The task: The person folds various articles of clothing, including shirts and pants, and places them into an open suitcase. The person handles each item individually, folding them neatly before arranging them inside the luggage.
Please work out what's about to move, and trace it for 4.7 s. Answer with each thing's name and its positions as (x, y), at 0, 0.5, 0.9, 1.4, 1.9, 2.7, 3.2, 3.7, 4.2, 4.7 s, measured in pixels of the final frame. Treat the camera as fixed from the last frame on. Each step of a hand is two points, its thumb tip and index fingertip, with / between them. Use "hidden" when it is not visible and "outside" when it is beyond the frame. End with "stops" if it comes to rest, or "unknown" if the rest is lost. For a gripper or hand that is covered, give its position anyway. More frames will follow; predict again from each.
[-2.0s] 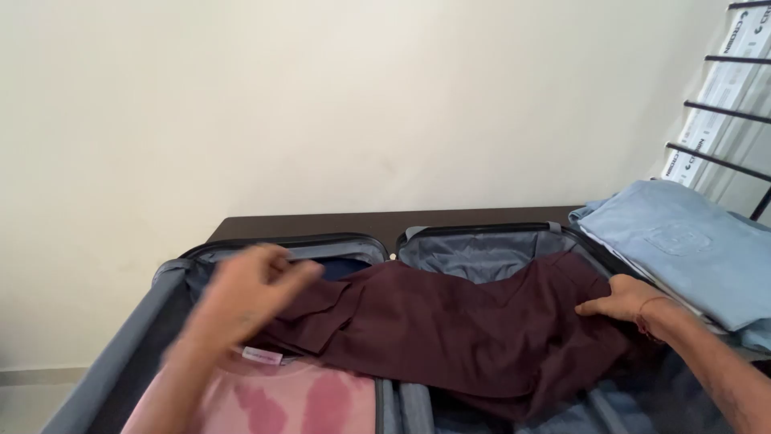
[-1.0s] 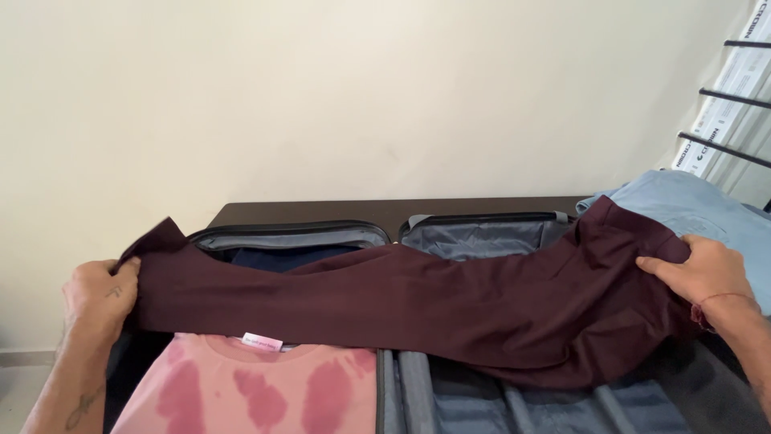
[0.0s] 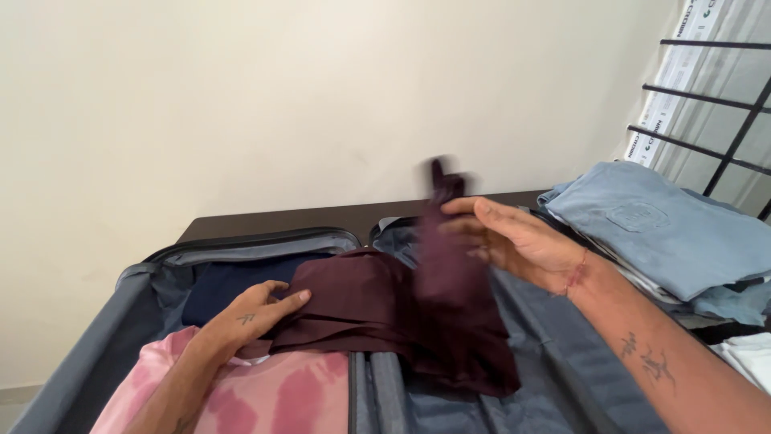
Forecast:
maroon trousers: (416, 313) (399, 303) (456, 271) outside outside hidden hidden hidden hidden hidden
navy blue trousers: (241, 283) (241, 283) (241, 283) (241, 283) (241, 283) (241, 283) (235, 306) (230, 303) (244, 303) (345, 221)
left hand: (303, 293)/(282, 291) (315, 276)/(300, 276) (351, 252)/(348, 213) (672, 208)/(673, 147) (731, 251)/(728, 210) (275, 277)/(264, 250) (228, 321)/(190, 307) (210, 258)/(217, 268) (275, 273)/(287, 264) (270, 296)/(210, 242)
right hand: (473, 202)/(449, 213) (440, 291)/(453, 298) (521, 238)/(498, 224) outside outside (363, 294)/(364, 284) (312, 329)/(300, 293) (304, 336)/(299, 278) (329, 243)/(328, 233) (430, 168)/(402, 168)

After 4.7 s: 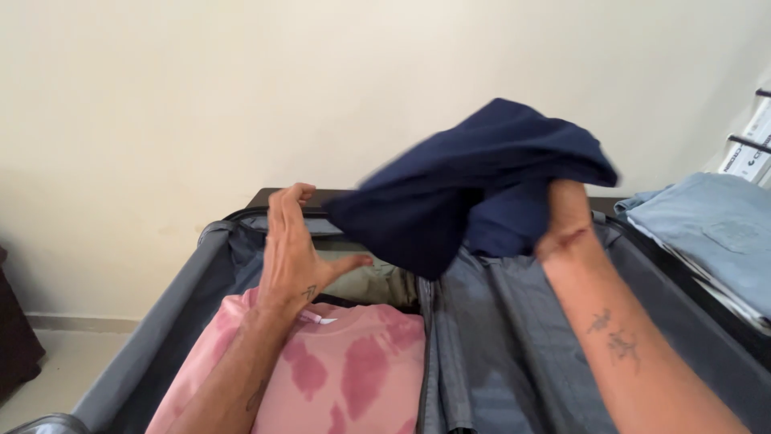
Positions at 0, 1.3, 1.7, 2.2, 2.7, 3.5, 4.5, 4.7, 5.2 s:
navy blue trousers: (476, 181) (474, 253) (460, 259) (414, 319) (424, 276) (418, 307) outside outside outside
left hand: (363, 257)/(314, 194) (401, 274)/(411, 265) (336, 234)/(392, 243) (349, 258)/(359, 256) (341, 240)/(347, 241) (226, 226)/(243, 234) outside/(743, 158) outside outside
right hand: (548, 143)/(511, 142) (568, 160)/(581, 141) (522, 197)/(514, 200) (362, 254)/(386, 249) (504, 188)/(493, 191) (661, 205)/(646, 202) outside outside outside

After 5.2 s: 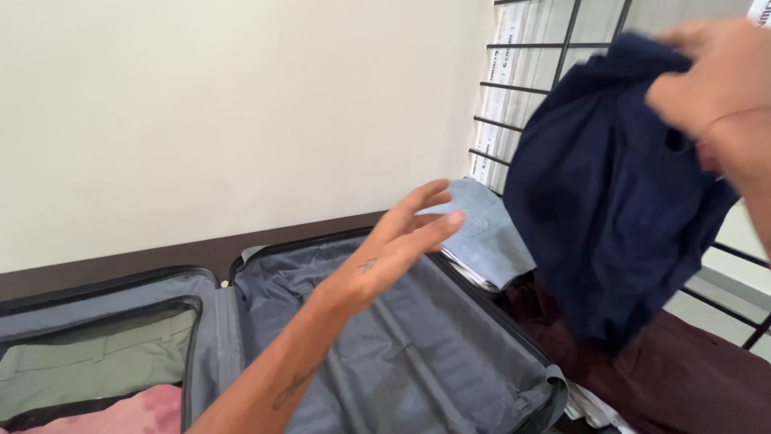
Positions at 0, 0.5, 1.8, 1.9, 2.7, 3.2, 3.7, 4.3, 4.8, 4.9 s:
navy blue trousers: (614, 193) (543, 289) (305, 301) stops
olive green trousers: (96, 368) (96, 368) (96, 368) (96, 368) (65, 327) (61, 337) (185, 356) (181, 373) (150, 324) (166, 292)
left hand: (453, 214)/(443, 183) (271, 292)/(278, 273) outside outside (13, 370)/outside outside (129, 363)/(120, 337) (47, 365)/(68, 340) outside outside
right hand: (664, 79)/(650, 36) (489, 243)/(522, 230) (149, 325)/(147, 306) (94, 348)/(90, 329) (64, 404)/(105, 291) (83, 312)/(94, 265) (229, 312)/(207, 293) (262, 267)/(259, 281) (263, 255)/(274, 220) (294, 229)/(305, 191)

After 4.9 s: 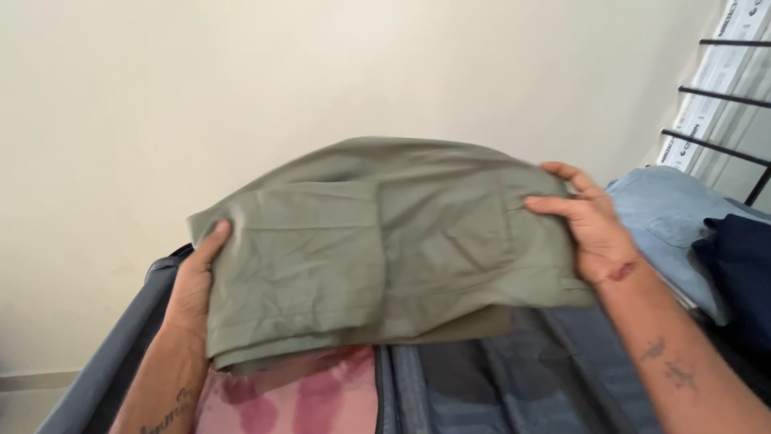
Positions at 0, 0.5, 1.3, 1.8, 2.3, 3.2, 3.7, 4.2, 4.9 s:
olive green trousers: (385, 247) (510, 179) outside outside outside outside outside outside outside
pink tie-dye shirt: (287, 395) (287, 395) (287, 395) (287, 395) (287, 395) (287, 395) (287, 395) (287, 395) (259, 390)
left hand: (227, 223)/(257, 228) (338, 155)/(344, 165) outside (680, 286)/(690, 236) outside outside outside (491, 328)/(494, 292) (248, 350)/(244, 321)
right hand: (526, 206)/(533, 170) (694, 172)/(696, 155) outside (769, 365)/(756, 301) outside outside outside (533, 333)/(517, 305) (322, 373)/(344, 327)

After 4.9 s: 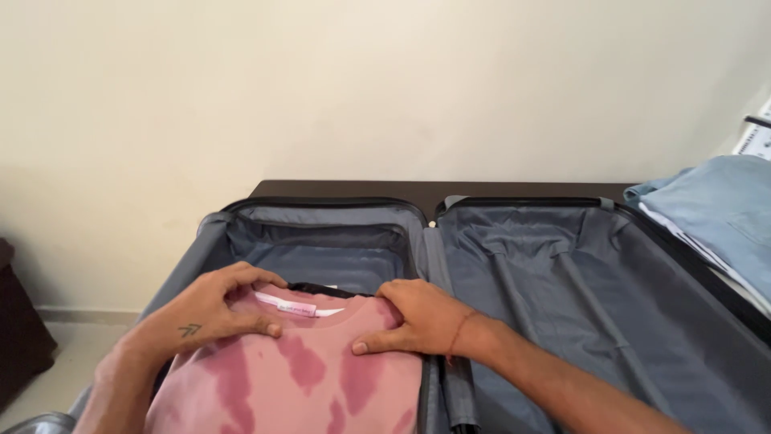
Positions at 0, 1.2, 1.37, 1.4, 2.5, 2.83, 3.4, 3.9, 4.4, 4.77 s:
pink tie-dye shirt: (295, 374) (271, 384) (265, 369) (262, 361) (282, 357) (284, 355) (490, 250) outside outside outside
left hand: (282, 322)/(278, 291) (230, 331)/(239, 292) (213, 301)/(220, 258) (210, 294)/(216, 248) (224, 305)/(197, 331) (232, 293)/(224, 316) (366, 236)/(371, 210) (689, 173)/(647, 166) (717, 215)/(721, 173) (758, 277)/(765, 236)
right hand: (359, 356)/(383, 307) (359, 327)/(354, 295) (363, 322)/(361, 296) (363, 315)/(362, 288) (376, 305)/(368, 289) (380, 297)/(362, 286) (558, 233)/(532, 202) outside outside outside

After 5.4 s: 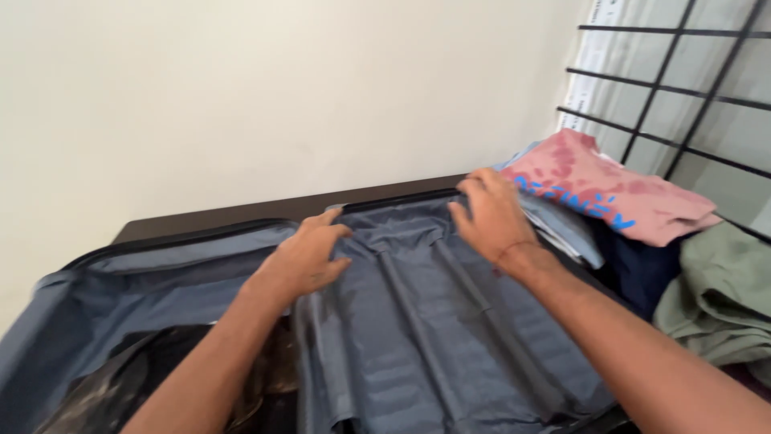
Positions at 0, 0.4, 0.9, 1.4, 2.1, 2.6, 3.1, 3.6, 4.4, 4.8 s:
black collared shirt: (163, 386) (163, 386) outside outside outside (70, 427) outside outside (91, 358) (147, 270)
left hand: (346, 263)/(347, 233) (163, 375)/(167, 330) (97, 385)/(68, 369) (86, 405)/(34, 410) (39, 417)/(24, 385) outside outside (9, 405)/outside (20, 350)/(155, 356) (135, 245)/(181, 228)
right hand: (454, 205)/(465, 188) (206, 312)/(215, 290) (134, 412)/(194, 335) (144, 405)/(222, 357) (176, 427)/(184, 392) (168, 329)/(191, 268) (181, 350)/(210, 295) outside (104, 368)/(80, 329) (209, 306)/(191, 262)

